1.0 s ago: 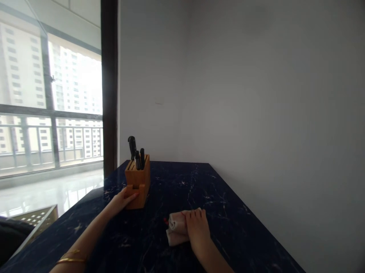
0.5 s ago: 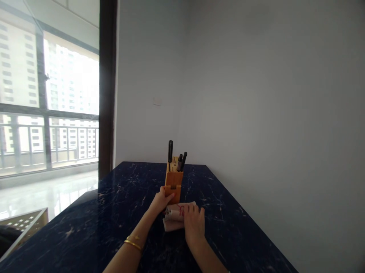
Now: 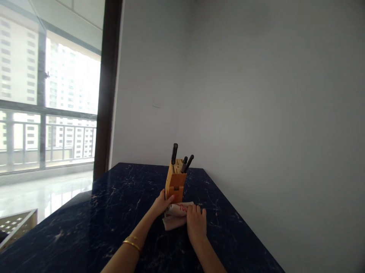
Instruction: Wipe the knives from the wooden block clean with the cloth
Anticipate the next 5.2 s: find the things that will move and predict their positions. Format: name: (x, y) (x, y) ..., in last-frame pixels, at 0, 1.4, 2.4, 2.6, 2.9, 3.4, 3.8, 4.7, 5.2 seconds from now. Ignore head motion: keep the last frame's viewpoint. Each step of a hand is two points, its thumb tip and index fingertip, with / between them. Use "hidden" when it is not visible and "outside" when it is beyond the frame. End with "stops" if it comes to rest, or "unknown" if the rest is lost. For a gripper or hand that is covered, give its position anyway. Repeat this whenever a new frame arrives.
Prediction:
black-handled cleaver: (174, 155) (174, 154) (143, 190) (143, 202) (142, 204) (143, 221) (145, 250) (149, 248) (151, 243)
white and red cloth: (178, 215) (160, 216) (160, 216) (160, 216) (160, 216) (175, 216) (191, 215) (181, 222) (187, 216)
left hand: (173, 194)/(167, 189) (154, 229)/(149, 243) (121, 197)/(143, 207) (140, 204)/(147, 205) (141, 210)/(144, 209) (118, 237)/(133, 226) (133, 242)/(141, 244) (140, 260)/(145, 244) (144, 252)/(149, 238)
right hand: (194, 211)/(189, 209) (175, 146)/(177, 148) (136, 219)/(130, 217) (144, 237)/(134, 240) (157, 230)/(149, 218) (180, 221)/(176, 212) (199, 208)/(201, 208) (164, 229)/(161, 226) (174, 217)/(169, 215)

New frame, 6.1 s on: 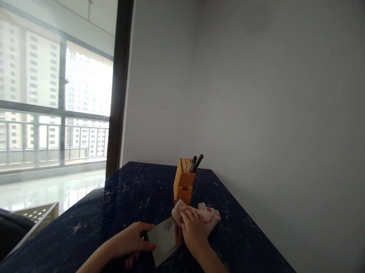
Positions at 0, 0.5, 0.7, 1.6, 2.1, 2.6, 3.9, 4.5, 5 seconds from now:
white and red cloth: (198, 217) (201, 218) (201, 218) (199, 219) (193, 223) (189, 222) (195, 222) (191, 219) (189, 219)
left hand: (154, 247)/(158, 239) (153, 247)/(157, 239) (154, 247)/(157, 240) (156, 239)/(158, 221) (156, 242)/(155, 222) (147, 227)/(157, 219) (149, 221)/(154, 217) (149, 221)/(154, 216) (146, 224)/(152, 205)
right hand: (184, 222)/(179, 214) (181, 193)/(197, 184) (178, 193)/(192, 183) (184, 218)/(178, 217) (168, 223)/(161, 216) (164, 230)/(156, 226) (173, 237)/(167, 236) (171, 236)/(165, 235) (164, 236)/(154, 225)

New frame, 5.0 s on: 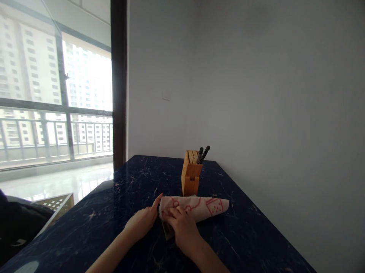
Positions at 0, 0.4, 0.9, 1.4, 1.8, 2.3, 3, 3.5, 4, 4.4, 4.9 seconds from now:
black-handled cleaver: (168, 228) (168, 228) (172, 220) (173, 220) (173, 221) (173, 221) (173, 220) (172, 219) (171, 219) (173, 217) (180, 211)
white and red cloth: (196, 208) (197, 211) (213, 210) (223, 212) (225, 216) (227, 223) (228, 224) (224, 224) (221, 223) (233, 221) (210, 227)
left hand: (155, 213)/(159, 195) (154, 213)/(160, 197) (155, 213)/(162, 196) (156, 212)/(162, 198) (157, 211)/(162, 199) (157, 211)/(163, 200) (158, 211)/(163, 201) stops
right hand: (173, 223)/(163, 213) (173, 222)/(162, 214) (189, 209)/(181, 199) (200, 204)/(193, 199) (198, 214)/(190, 208) (198, 208)/(193, 202) (195, 206)/(189, 202) (191, 204)/(184, 199) (189, 222)/(181, 216) (202, 210)/(194, 200) (174, 235)/(166, 225)

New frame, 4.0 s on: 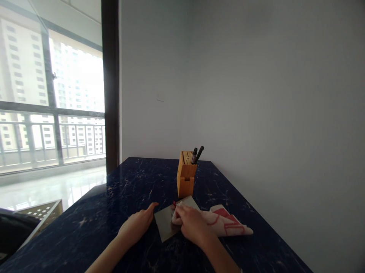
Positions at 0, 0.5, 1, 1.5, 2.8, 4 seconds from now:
black-handled cleaver: (167, 221) (169, 219) (175, 212) hidden (181, 208) (184, 209)
white and red cloth: (216, 222) (228, 220) (205, 227) (203, 226) (204, 231) (206, 233)
right hand: (185, 224)/(176, 218) (197, 211)/(190, 201) (170, 238)/(161, 228) (167, 240)/(163, 238) (166, 220)/(159, 221) (168, 218)/(161, 214)

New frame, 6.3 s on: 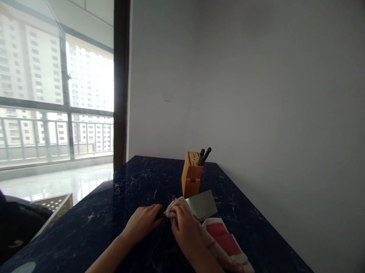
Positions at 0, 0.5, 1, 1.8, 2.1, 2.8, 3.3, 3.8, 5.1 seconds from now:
black-handled cleaver: (196, 207) (189, 204) (182, 209) (182, 201) (180, 190) (172, 179) (177, 191) (181, 207) (177, 203)
white and red cloth: (216, 238) (223, 232) (235, 232) (238, 234) (238, 234) (237, 232) (238, 232) (241, 234) (221, 227)
left hand: (163, 217)/(163, 211) (163, 216)/(162, 213) (162, 214)/(161, 212) (164, 213)/(160, 218) (164, 207)/(158, 212) (164, 206)/(160, 209) (161, 212)/(155, 213) (166, 227)/(158, 220) (168, 218)/(159, 217)
right hand: (178, 221)/(170, 212) (185, 223)/(180, 219) (205, 198)/(205, 198) (213, 198)/(213, 197) (211, 199)/(212, 199) (211, 203)/(208, 198) (212, 203)/(209, 197) (222, 199)/(222, 192) (193, 210)/(186, 193)

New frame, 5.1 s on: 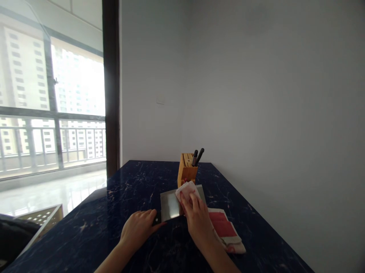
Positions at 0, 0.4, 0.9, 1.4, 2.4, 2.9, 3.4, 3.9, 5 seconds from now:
black-handled cleaver: (173, 206) (173, 208) (175, 212) (175, 212) (180, 207) (189, 205) (192, 205) (178, 211) (186, 205)
white and red cloth: (216, 224) (215, 224) (218, 224) (218, 226) (214, 232) (215, 232) (214, 231) (236, 237) (217, 235)
left hand: (164, 221)/(155, 221) (157, 224)/(157, 222) (157, 227)/(158, 225) stops
right hand: (189, 211)/(181, 194) (183, 212)/(177, 196) (190, 211)/(183, 194) (188, 210)/(181, 195) (181, 227)/(174, 220) (182, 222)/(173, 214) (180, 215)/(172, 206) (203, 208)/(197, 202) (182, 227)/(174, 219)

